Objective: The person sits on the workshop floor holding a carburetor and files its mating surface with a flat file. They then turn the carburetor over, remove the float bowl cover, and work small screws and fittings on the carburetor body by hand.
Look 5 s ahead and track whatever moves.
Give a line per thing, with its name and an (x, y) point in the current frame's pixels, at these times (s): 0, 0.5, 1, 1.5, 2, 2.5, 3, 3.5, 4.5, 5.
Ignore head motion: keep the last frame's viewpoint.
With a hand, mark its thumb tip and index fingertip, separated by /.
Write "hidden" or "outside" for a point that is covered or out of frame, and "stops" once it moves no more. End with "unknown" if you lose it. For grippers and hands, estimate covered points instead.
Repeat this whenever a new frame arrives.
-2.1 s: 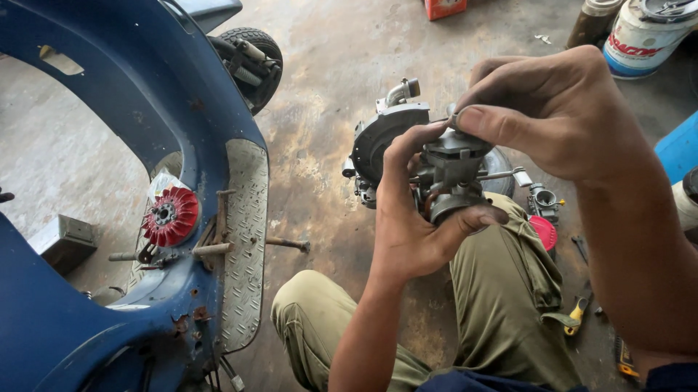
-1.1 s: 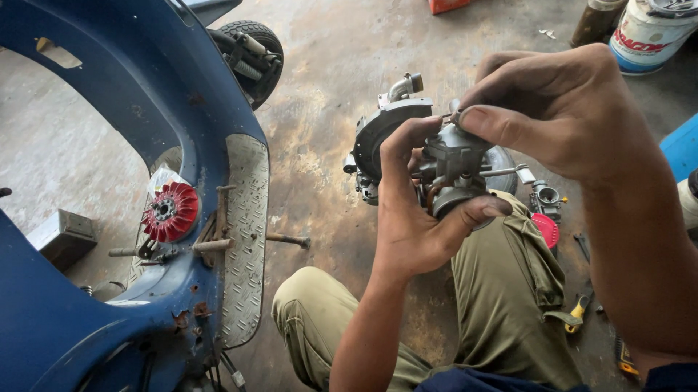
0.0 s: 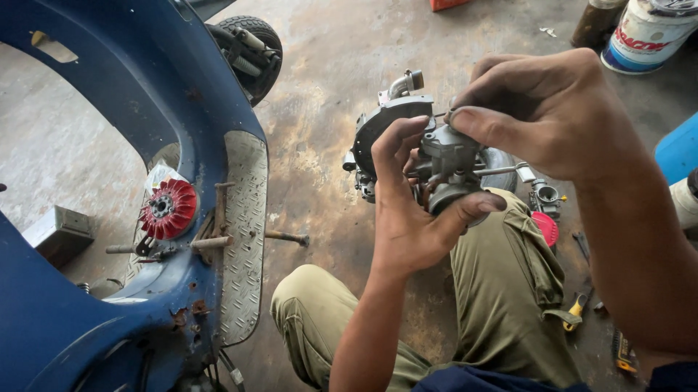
grey metal carburetor: (450, 167) (448, 168) (447, 166) (445, 166) (447, 170) (447, 169) (434, 185) (403, 242) (401, 295) (403, 303)
left hand: (496, 206)/(418, 119) (489, 205)/(422, 132) (493, 202)/(422, 130) (481, 206)/(420, 130) (488, 215)/(422, 136) (485, 213)/(423, 131) (466, 221)/(422, 153) (429, 264)/(398, 217) (356, 301)/(374, 252) (358, 307)/(379, 256)
right hand: (465, 125)/(460, 118) (460, 125)/(457, 118) (462, 123)/(463, 121) (455, 115)/(452, 113) (460, 125)/(460, 121) (460, 118)/(460, 116) (456, 150)/(448, 151) (415, 212)/(418, 216) (409, 259)/(399, 257) (412, 269)/(405, 267)

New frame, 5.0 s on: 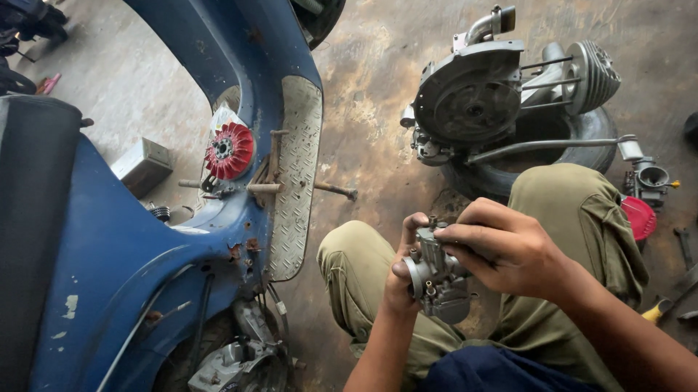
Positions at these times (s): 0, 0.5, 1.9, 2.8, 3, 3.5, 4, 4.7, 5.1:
grey metal carburetor: (437, 274) (438, 276) (433, 238) (504, 163) (503, 164) (498, 167) (493, 165) (488, 167) (485, 169)
left hand: (390, 271)/(420, 223) (391, 272)/(420, 226) (428, 254)/(411, 193) (553, 207)/(477, 119) (547, 205)/(477, 122) (541, 209)/(472, 127) (539, 206)/(468, 126) (533, 206)/(460, 127) (526, 209)/(459, 131)
right hand: (451, 243)/(444, 240) (453, 243)/(444, 241) (455, 221)/(442, 199) (539, 136)/(545, 107) (540, 135)/(541, 111) (530, 147)/(538, 115) (530, 138)/(538, 119) (523, 139)/(528, 122) (524, 142)/(525, 128)

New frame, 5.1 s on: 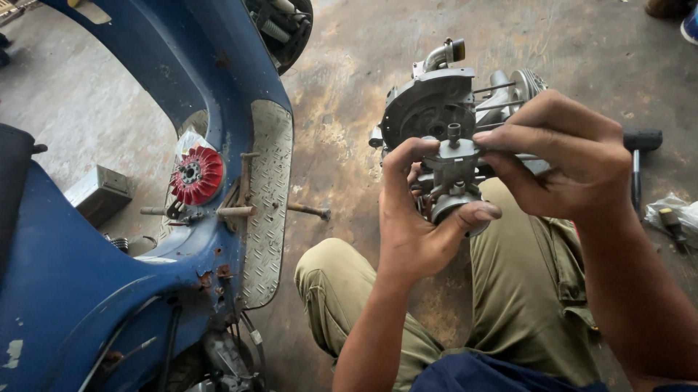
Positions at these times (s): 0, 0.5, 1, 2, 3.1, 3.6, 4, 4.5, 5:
grey metal carburetor: (455, 179) (456, 183) (446, 215) (438, 238) (442, 245) (437, 241) (438, 228) (437, 222) (428, 228)
left hand: (494, 213)/(429, 145) (492, 211)/(432, 146) (431, 230)/(425, 161) (407, 222)/(423, 179) (415, 235)/(430, 189) (383, 243)/(427, 185) (438, 264)/(425, 193) (431, 252)/(418, 183) (408, 238)/(414, 179)
right hand: (486, 154)/(486, 140) (491, 152)/(474, 158) (471, 185)/(466, 165) (462, 206)/(450, 189) (449, 191)/(434, 187) (465, 181)/(434, 167) (469, 202)/(470, 181) (457, 203)/(456, 189) (453, 235)/(433, 195)

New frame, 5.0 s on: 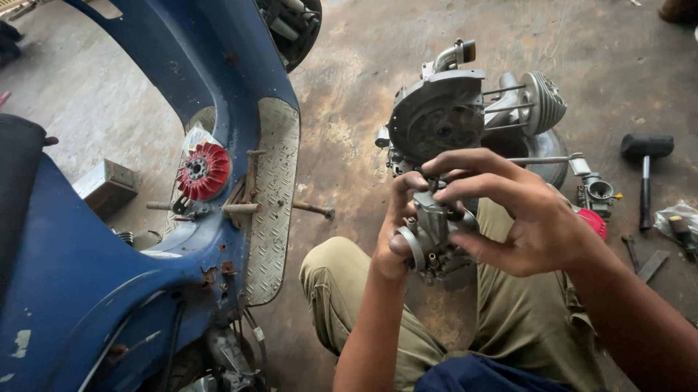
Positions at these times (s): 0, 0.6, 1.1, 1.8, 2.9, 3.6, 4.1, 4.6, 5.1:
grey metal carburetor: (434, 233) (434, 227) (434, 222) (441, 208) (446, 208) (444, 208) (442, 213) (438, 210) (438, 208)
left hand: (413, 242)/(421, 183) (411, 233)/(423, 179) (420, 231)/(420, 178) (474, 230)/(427, 177) (477, 230)/(432, 178) (475, 229)/(430, 179) (431, 199)/(424, 175) (429, 190)/(418, 170) (427, 189)/(417, 169)
right hand: (459, 240)/(440, 201) (442, 237)/(439, 196) (444, 220)/(446, 192) (458, 199)/(474, 184) (460, 201)/(476, 184) (455, 200)/(474, 187) (446, 188)/(456, 178) (443, 182)/(450, 164) (439, 181)/(447, 160)

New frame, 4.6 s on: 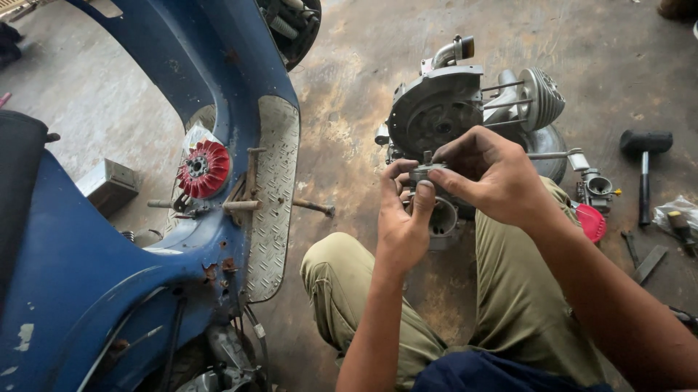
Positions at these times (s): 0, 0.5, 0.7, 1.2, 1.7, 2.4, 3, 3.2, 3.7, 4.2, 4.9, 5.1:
grey metal carburetor: (435, 205) (436, 202) (434, 202) (434, 219) (436, 220) (429, 218) (413, 217) stops
left hand: (426, 185)/(415, 166) (425, 184)/(414, 164) (416, 188)/(415, 164) (465, 253)/(408, 190) (459, 250)/(421, 207) (450, 238)/(415, 205) (433, 229)/(401, 200) (434, 230)/(399, 195) (431, 230)/(407, 188) (426, 228)/(405, 193) (431, 225)/(398, 191) (431, 225)/(400, 192)
right hand: (440, 177)/(447, 159) (436, 176)/(444, 155) (438, 177)/(446, 160) (446, 226)/(458, 198) (464, 227)/(459, 201) (466, 198)/(462, 187) (426, 199)/(417, 189) (415, 200)/(407, 195) (413, 204)/(408, 197) (405, 201)/(403, 199) (409, 199)/(402, 204) (405, 205)/(403, 200)

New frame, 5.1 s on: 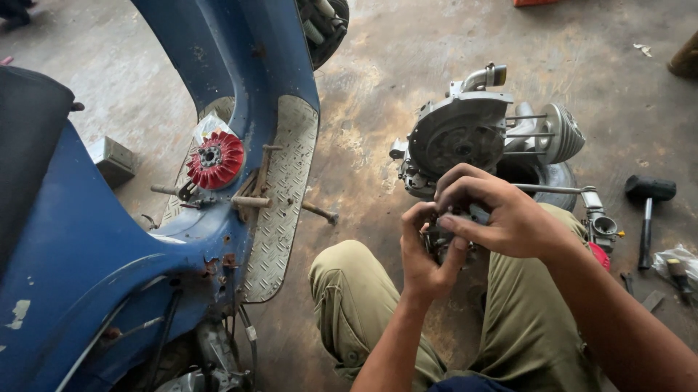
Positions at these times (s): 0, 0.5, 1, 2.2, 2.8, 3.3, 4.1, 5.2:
left hand: (469, 241)/(436, 204) (475, 246)/(444, 209) (479, 245)/(445, 210) (488, 254)/(446, 210) (487, 253)/(447, 210) (489, 256)/(447, 211) (474, 243)/(459, 213) (472, 244)/(431, 202)
right hand: (443, 218)/(442, 213) (448, 220)/(440, 216) (446, 224)/(443, 219) (447, 226)/(451, 218) (448, 227)/(454, 225) (446, 227)/(451, 224) (456, 237)/(442, 225) (479, 212)/(462, 205)

